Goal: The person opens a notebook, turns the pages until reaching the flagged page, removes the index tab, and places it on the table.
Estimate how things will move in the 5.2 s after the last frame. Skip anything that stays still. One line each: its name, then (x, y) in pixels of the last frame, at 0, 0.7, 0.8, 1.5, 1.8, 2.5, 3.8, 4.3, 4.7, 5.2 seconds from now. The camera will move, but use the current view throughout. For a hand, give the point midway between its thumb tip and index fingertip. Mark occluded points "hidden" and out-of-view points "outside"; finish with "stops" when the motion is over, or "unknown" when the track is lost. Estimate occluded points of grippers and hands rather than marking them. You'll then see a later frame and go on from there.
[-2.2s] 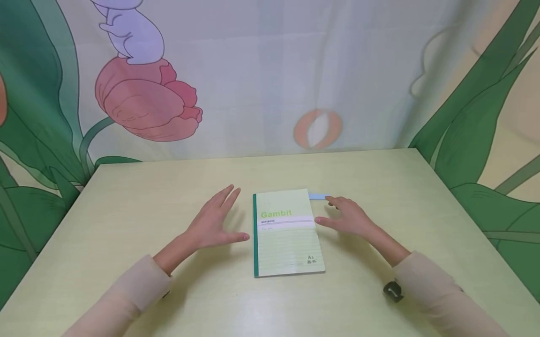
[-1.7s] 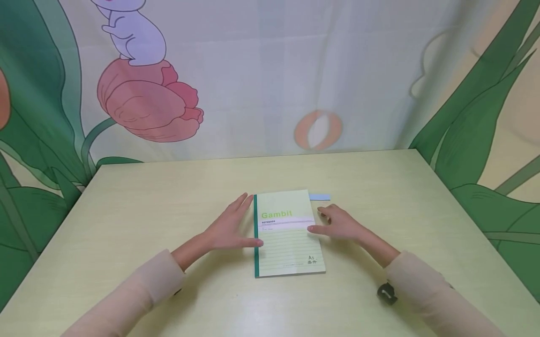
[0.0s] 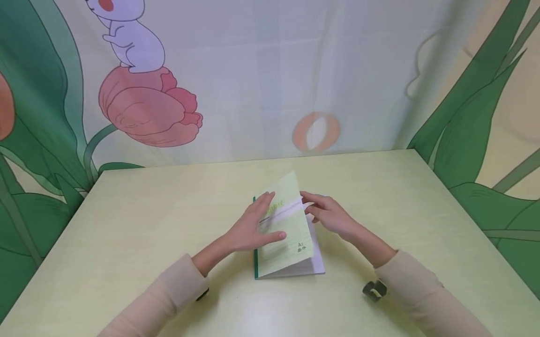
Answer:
light green lined notebook: (285, 231) (282, 233) (282, 233) (280, 234) (277, 235) (265, 233) (254, 234) stops
right hand: (300, 198) (281, 192) (278, 192) (269, 197) (269, 198) (288, 198) (291, 219) (285, 223) (277, 222) unknown

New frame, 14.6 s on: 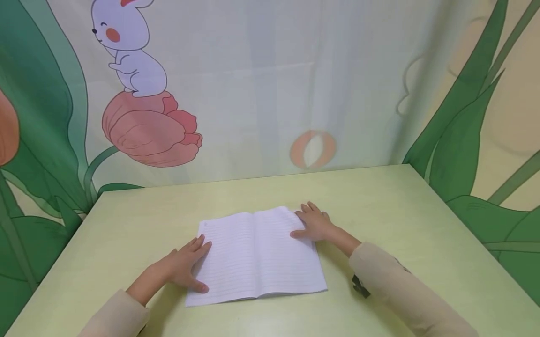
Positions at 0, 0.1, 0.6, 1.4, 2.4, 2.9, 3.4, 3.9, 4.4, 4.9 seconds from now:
right hand: (291, 218) (291, 218) (292, 208) (270, 205) (244, 215) (235, 235) (235, 243) (247, 238) (270, 224) (290, 217)

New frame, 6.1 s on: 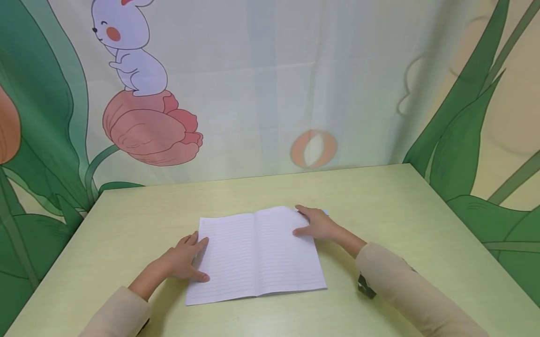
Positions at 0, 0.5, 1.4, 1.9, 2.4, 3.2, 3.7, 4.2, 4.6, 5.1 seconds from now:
right hand: (293, 214) (298, 207) (281, 205) (267, 206) (252, 214) (241, 226) (247, 227) (268, 220) (283, 218) (293, 220)

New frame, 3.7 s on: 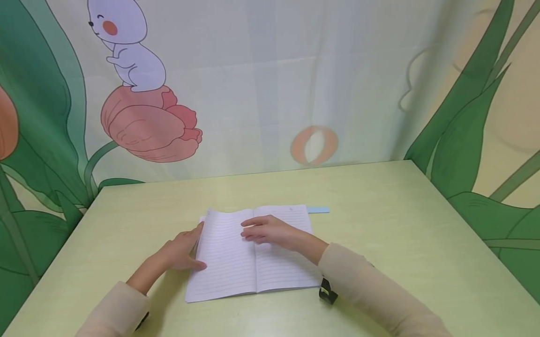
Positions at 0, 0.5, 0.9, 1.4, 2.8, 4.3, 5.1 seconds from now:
right hand: (246, 225) (267, 218) (283, 215) (293, 217) (286, 213) (245, 225) (235, 237)

